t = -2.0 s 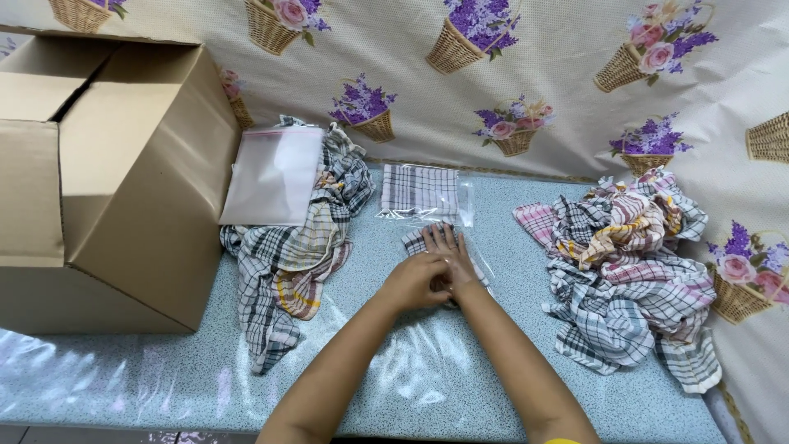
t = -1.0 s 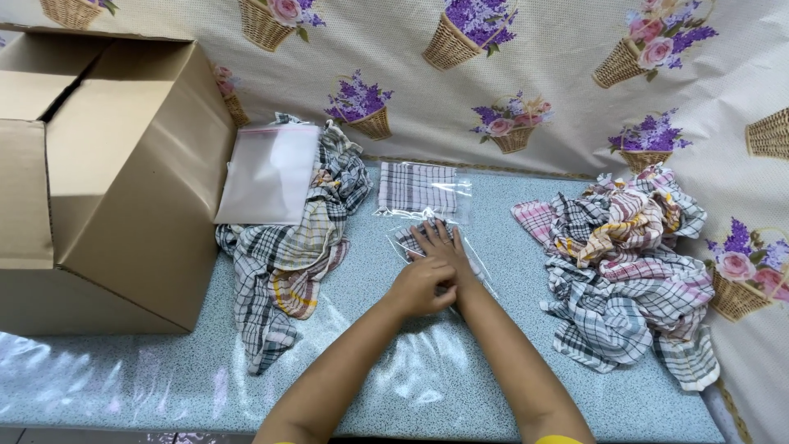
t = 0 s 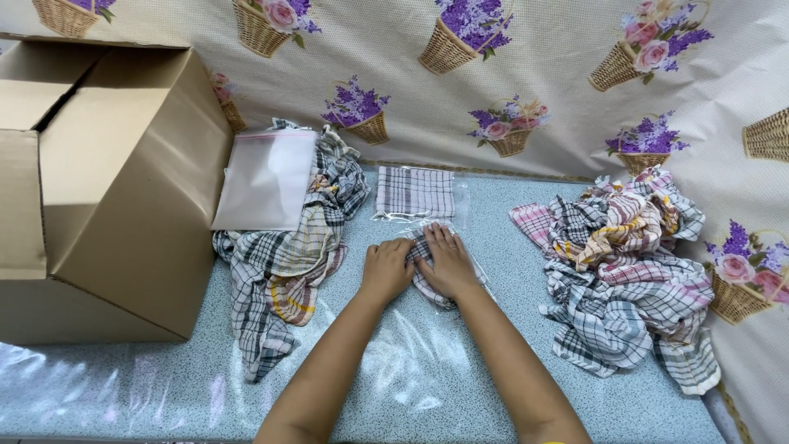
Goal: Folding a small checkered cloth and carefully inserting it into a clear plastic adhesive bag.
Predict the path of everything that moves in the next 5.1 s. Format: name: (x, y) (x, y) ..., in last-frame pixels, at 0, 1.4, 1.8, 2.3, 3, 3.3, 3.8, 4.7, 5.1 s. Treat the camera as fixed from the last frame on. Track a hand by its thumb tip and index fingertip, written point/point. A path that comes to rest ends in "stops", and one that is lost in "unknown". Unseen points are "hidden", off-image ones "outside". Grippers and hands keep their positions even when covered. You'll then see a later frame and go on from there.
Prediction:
folded checkered cloth in clear plastic bag: (438, 266) (437, 267) (435, 265) (433, 268) (412, 284) (412, 272) (411, 265) (417, 264) (425, 262)
left hand: (408, 262)/(415, 245) (421, 249)/(419, 233) (421, 252)/(422, 233) (420, 250)/(422, 234) (399, 240)/(395, 241) (389, 232)/(387, 232) (385, 220)/(384, 208) (394, 238)/(389, 231) (426, 247)/(411, 225)
right hand: (412, 257)/(424, 229) (420, 261)/(424, 235) (421, 270)/(425, 239) (415, 273)/(423, 242) (405, 307)/(394, 271) (410, 308)/(403, 277) (406, 296)/(397, 266) (441, 295)/(437, 272) (440, 290)/(438, 267)

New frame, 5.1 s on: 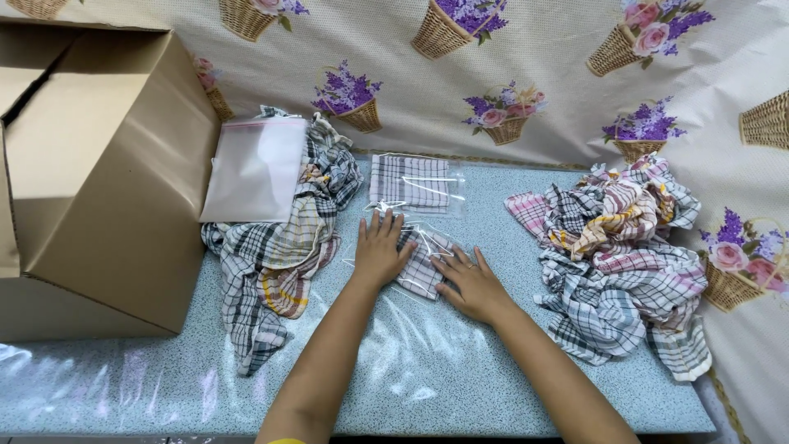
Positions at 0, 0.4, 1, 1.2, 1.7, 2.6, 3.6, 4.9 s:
folded checkered cloth in clear plastic bag: (415, 257) (413, 256) (409, 252) (409, 252) (408, 249) (412, 246) (418, 252) (434, 246)
left hand: (417, 241)/(401, 218) (417, 247)/(382, 218) (442, 267)/(419, 225) (442, 266)/(419, 226) (452, 271)/(436, 257) (448, 268)/(444, 265) (414, 238)/(410, 224) (432, 255)/(421, 231)
right hand: (431, 285)/(429, 261) (441, 280)/(442, 266) (450, 262)/(449, 250) (445, 264)/(447, 252) (450, 266)/(445, 258) (425, 283)/(420, 268) (413, 286)/(409, 264) (480, 254)/(481, 254)

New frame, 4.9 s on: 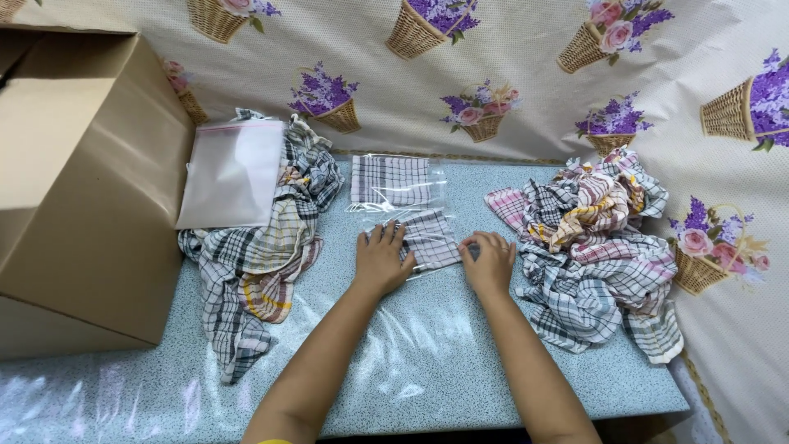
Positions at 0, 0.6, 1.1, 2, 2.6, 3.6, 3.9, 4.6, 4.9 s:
folded checkered cloth in clear plastic bag: (417, 242) (425, 248) (429, 251) (423, 268) (416, 195) (417, 210) (412, 223) (423, 226) (461, 187)
left hand: (415, 251)/(403, 228) (427, 263)/(415, 232) (435, 272)/(411, 229) (402, 229)/(395, 224) (397, 230)/(375, 195) (401, 235)/(398, 203) (405, 231)/(402, 218) (405, 220)/(402, 210) (368, 199)/(376, 193)
right hand: (463, 248)/(464, 248) (413, 266)/(420, 242) (446, 242)/(458, 224) (457, 235)/(457, 232) (436, 160)/(438, 161) (436, 214)/(439, 207) (430, 222)/(443, 216) (451, 206)/(449, 212) (467, 209)/(470, 206)

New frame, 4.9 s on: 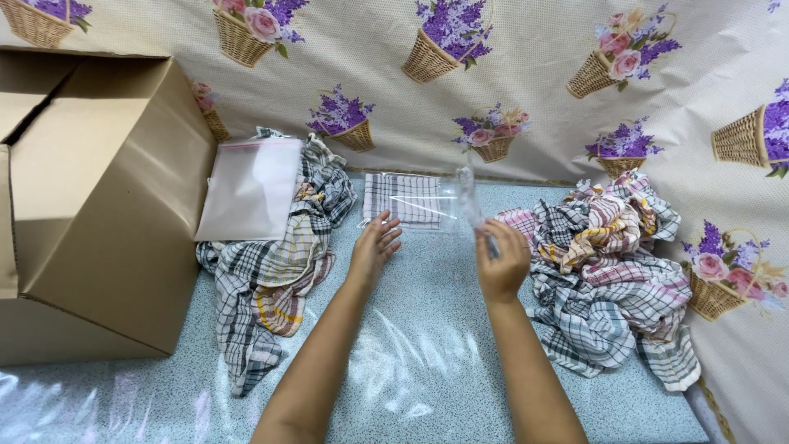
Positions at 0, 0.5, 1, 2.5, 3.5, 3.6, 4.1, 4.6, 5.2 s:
folded checkered cloth in clear plastic bag: (472, 210) (424, 245) (417, 259) (421, 260) (417, 227) (417, 228) (432, 232) stops
left hand: (381, 219)/(388, 213) (360, 218)/(352, 206) (417, 266)/(409, 242) (414, 260)/(386, 213) (397, 241)/(392, 226) (397, 239)/(394, 226) (403, 248)/(402, 234) (409, 242)/(402, 226) (390, 237)/(369, 211)
right hand: (478, 231)/(481, 228) (411, 272)/(419, 250) (414, 271)/(423, 248) (448, 248)/(459, 226) (439, 243)/(443, 240) (441, 242)/(444, 241) (457, 238)/(454, 233) (457, 234)/(460, 231) (463, 245)/(458, 243)

